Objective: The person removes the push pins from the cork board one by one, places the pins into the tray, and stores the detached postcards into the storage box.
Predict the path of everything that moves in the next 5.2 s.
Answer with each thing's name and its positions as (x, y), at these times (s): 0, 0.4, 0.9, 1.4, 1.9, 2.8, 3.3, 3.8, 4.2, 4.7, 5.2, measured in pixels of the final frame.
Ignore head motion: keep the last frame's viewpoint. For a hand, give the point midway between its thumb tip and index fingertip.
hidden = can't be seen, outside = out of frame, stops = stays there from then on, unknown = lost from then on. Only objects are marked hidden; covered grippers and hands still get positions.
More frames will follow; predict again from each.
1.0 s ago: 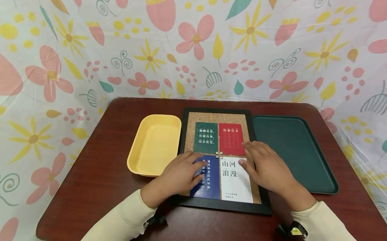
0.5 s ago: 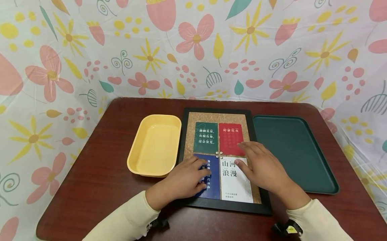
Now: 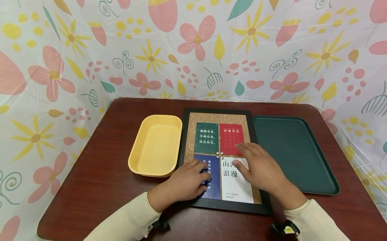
right hand: (242, 155) (239, 155) (236, 158) (234, 160) (232, 159) (228, 159) (227, 160) stops

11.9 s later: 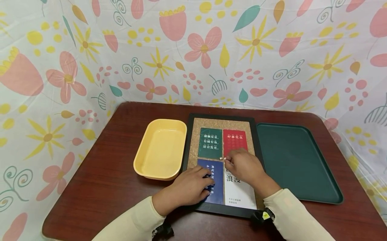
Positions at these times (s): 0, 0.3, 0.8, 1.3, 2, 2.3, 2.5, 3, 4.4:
right hand: (236, 164) (236, 162) (237, 162) (240, 162) (242, 163) (243, 164) (245, 163) (246, 164) (252, 163)

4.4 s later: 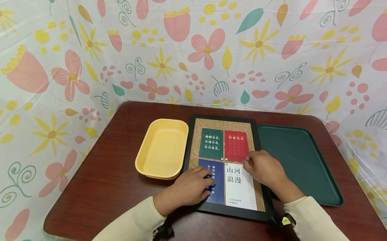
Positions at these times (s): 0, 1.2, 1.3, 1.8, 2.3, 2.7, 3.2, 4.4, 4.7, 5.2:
right hand: (253, 164) (259, 164) (260, 164) (262, 165) (264, 165) (266, 166) (268, 166) (277, 167) stops

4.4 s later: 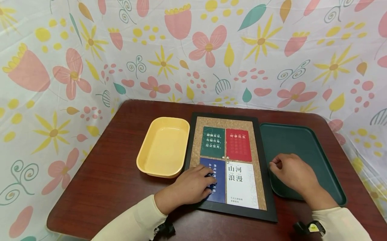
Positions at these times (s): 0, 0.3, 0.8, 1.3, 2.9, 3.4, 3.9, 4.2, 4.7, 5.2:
right hand: (279, 166) (280, 167) (281, 167) (281, 167) (275, 167) (265, 162) (254, 162) (251, 163) (247, 163) (243, 163)

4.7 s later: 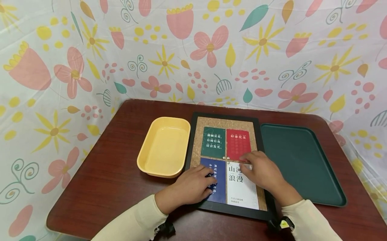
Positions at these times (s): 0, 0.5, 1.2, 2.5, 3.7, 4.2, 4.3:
right hand: (248, 164) (243, 163) (238, 164) (232, 165) (232, 169) (232, 175) (232, 175)

